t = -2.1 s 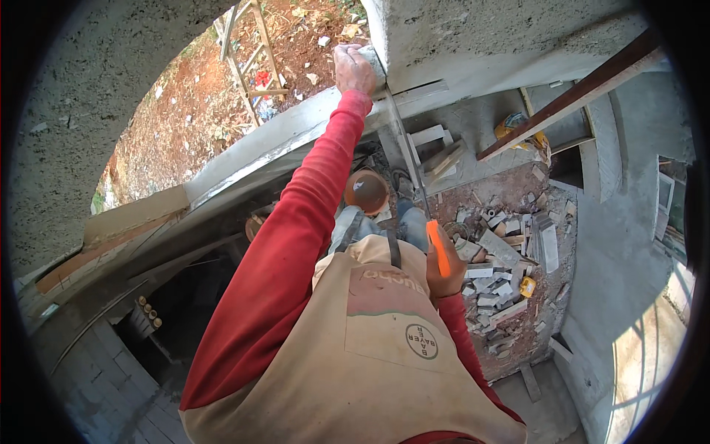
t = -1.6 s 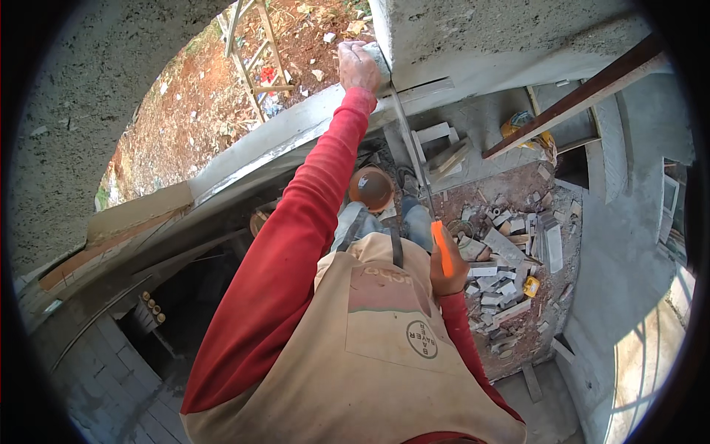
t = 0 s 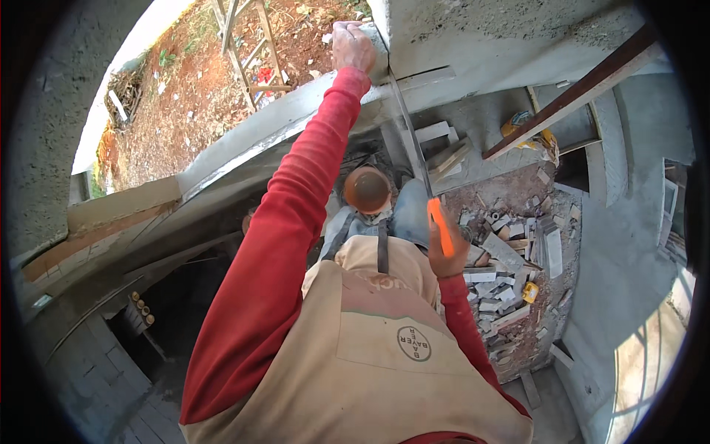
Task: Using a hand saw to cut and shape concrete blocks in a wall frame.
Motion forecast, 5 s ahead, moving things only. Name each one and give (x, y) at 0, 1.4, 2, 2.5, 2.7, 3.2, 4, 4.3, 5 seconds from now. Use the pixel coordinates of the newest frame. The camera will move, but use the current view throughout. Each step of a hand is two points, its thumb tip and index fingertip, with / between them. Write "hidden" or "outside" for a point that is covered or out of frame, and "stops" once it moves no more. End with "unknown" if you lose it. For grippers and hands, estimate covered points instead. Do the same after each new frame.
hand saw with orange handle: (423, 164) (411, 126) (421, 167) (416, 150) (412, 125) (414, 136) (406, 120) (407, 102) (403, 112)
left hand: (348, 25)/(354, 26) (360, 27)/(354, 24) (357, 27)/(352, 25) (356, 31)/(352, 28) (367, 29)/(361, 25) (361, 29)/(355, 26) (361, 32)/(353, 28) (373, 28)/(361, 24) (363, 28)/(358, 25)
right hand: (430, 213)/(436, 192) (419, 167)/(427, 145) (434, 223)/(440, 202) (426, 209)/(434, 187) (424, 174)/(431, 153) (422, 186)/(429, 165) (420, 162)/(425, 143) (419, 136)/(423, 119) (419, 152)/(424, 134)

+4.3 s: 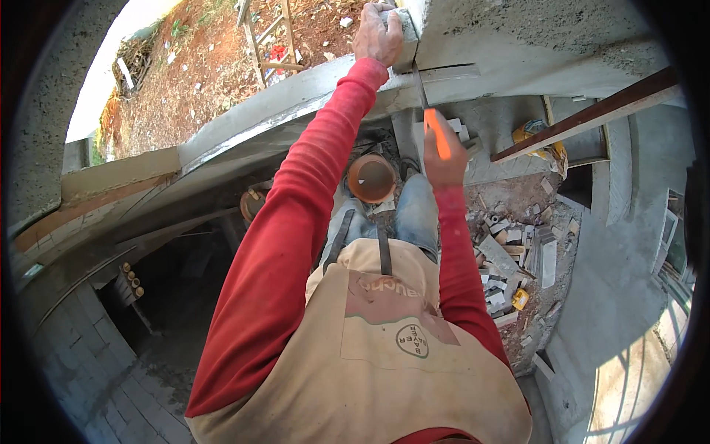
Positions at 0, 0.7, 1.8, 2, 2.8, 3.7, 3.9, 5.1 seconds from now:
hand saw with orange handle: (423, 94) (417, 104) (434, 152) (427, 128) (426, 111) (428, 118) (434, 139) (435, 158)
small grey concrete block piece: (402, 37) (393, 39) (366, 19) hidden hidden hidden hidden hidden
left hand: (395, 15)/(382, 9) (384, 14)/(378, 11) outside outside (439, 127)/(420, 97) (442, 137)/(420, 105) (446, 162)/(426, 128) (443, 186)/(424, 146)
right hand: (432, 130)/(437, 113) (429, 147)/(436, 128) (442, 220)/(452, 202) (435, 200)/(448, 182) (437, 186)/(447, 168) (440, 204)/(450, 185) (445, 227)/(452, 209) (439, 246)/(448, 229)

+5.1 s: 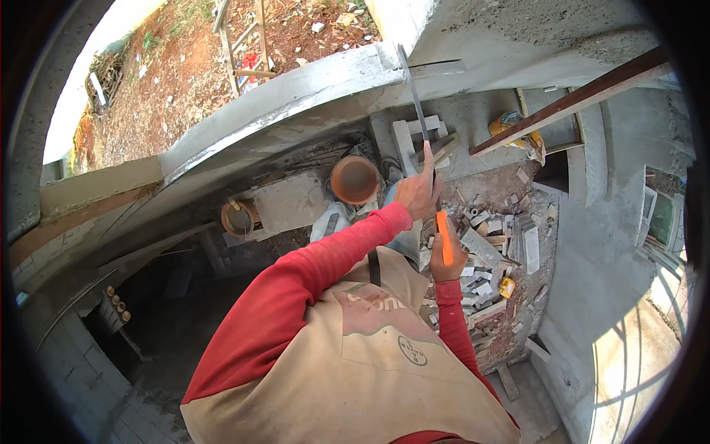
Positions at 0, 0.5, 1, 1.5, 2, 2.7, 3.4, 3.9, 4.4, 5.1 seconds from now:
hand saw with orange handle: (428, 150) (424, 123) (424, 126) (412, 84) (422, 94) (399, 308) hidden hidden hidden (329, 297)
left hand: (437, 177)/(417, 139) (437, 143)/(415, 108) (437, 146)/(415, 114) (424, 97)/(403, 68) (426, 104)/(410, 71) (318, 241)/(307, 229) (326, 250)/(316, 241) (299, 250)/(305, 248) (386, 125)/(379, 84) (406, 120)/(407, 76)
right hand: (438, 235)/(445, 219) (439, 202)/(445, 184) (440, 203)/(445, 187) (432, 160)/(439, 143) (435, 173)/(445, 152) (403, 293)/(405, 290) (394, 320)/(395, 321) (384, 313)/(385, 315) (360, 302)/(361, 303) (327, 287)/(331, 286)

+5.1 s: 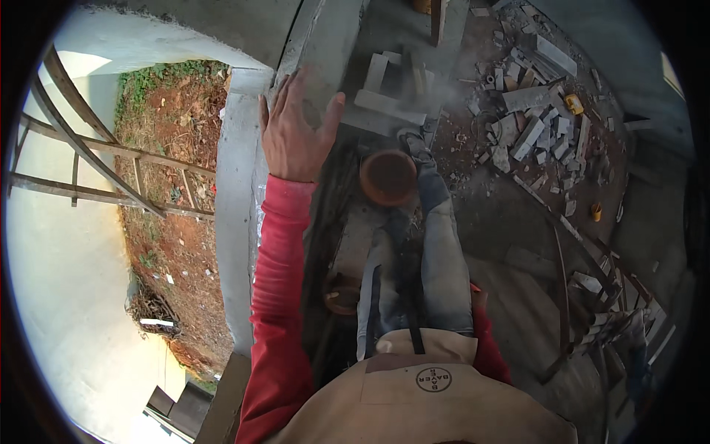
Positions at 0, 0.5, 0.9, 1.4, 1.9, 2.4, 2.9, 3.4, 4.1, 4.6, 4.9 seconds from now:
hand saw with orange handle: (475, 289) (481, 284) (485, 274) (505, 263) (471, 252) (446, 259) (371, 269) (343, 236) (391, 244) stops
dusty metal hatchet: hidden hidden hidden hidden hidden hidden hidden hidden (356, 132) (300, 102) (294, 98)
left hand: (350, 105)/(293, 70) (375, 161)/(358, 140) (373, 288)/(377, 283) (390, 292)/(400, 286) (374, 298)/(368, 289) (397, 278)/(390, 266) (378, 274)/(369, 262) (366, 286)/(354, 272) (410, 270)/(404, 268) stops
right hand: (466, 283)/(468, 277) (472, 278)/(474, 273) (476, 270)/(479, 263) (496, 260)/(498, 255) (474, 272)/(479, 270) (425, 296)/(443, 279) (430, 218)/(431, 220) (419, 201)/(422, 204) (360, 150)/(381, 138) (307, 106)/(335, 86) (303, 111)/(332, 85)

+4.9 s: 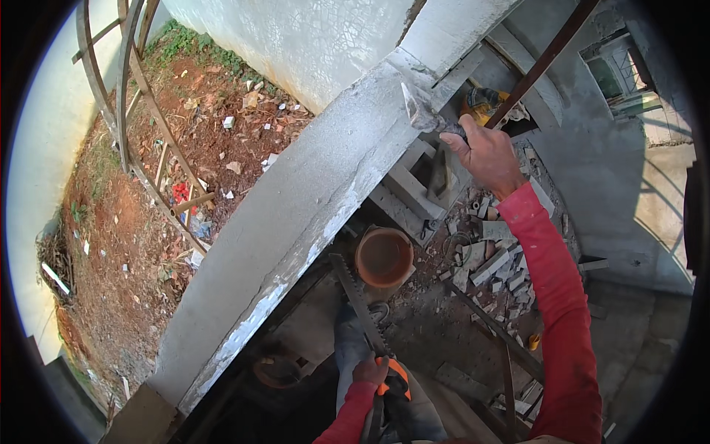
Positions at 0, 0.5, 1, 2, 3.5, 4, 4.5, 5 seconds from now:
hand saw with orange handle: (369, 329) (368, 327) (366, 328) (353, 330) (358, 311) (343, 328) (299, 406) (300, 420)
dusty metal hatchet: (430, 120) (424, 112) (424, 96) (445, 163) hidden hidden hidden hidden
left hand: (386, 357)/(374, 355) (385, 356)/(371, 352) (384, 354)/(370, 352) (367, 345)/(358, 345) (359, 317)/(364, 322) (316, 335)/(332, 334) (286, 413)/(294, 404) (294, 424)/(300, 414)
right hand: (441, 134)/(466, 131) (437, 128)/(458, 123) (437, 115)/(459, 114) (459, 187)/(475, 185) unknown

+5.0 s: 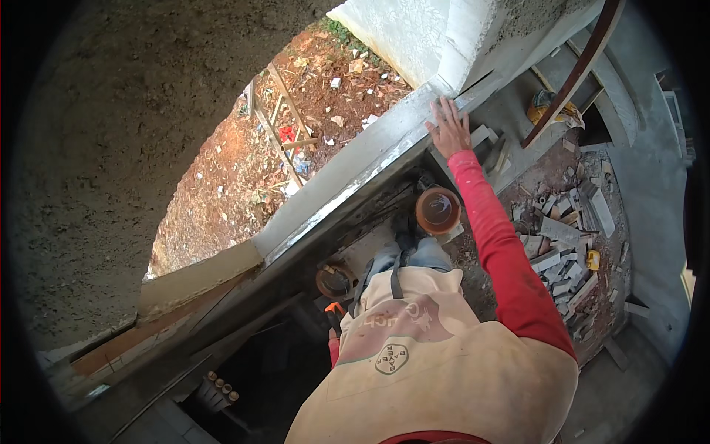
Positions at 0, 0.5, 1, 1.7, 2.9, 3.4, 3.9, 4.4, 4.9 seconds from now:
hand saw with orange handle: (334, 307) (336, 300) (353, 312) (366, 318) (345, 318) (350, 320) (363, 320) (353, 313) (348, 313)
left hand: (328, 309)/(336, 303) (334, 304)/(341, 299) (352, 312)/(358, 307) (366, 325)/(369, 318) (344, 324)/(345, 318) (351, 323)/(354, 316) (361, 328)/(364, 322) (352, 319)/(355, 315) (348, 320)/(353, 314)
right hand: (435, 120)/(453, 100) (384, 160)/(386, 131) (408, 119)/(415, 95) (385, 152)/(389, 124) (416, 136)/(421, 107) (422, 100)/(437, 76) (415, 144)/(424, 115) (432, 140)/(441, 117) (435, 130)/(441, 102)

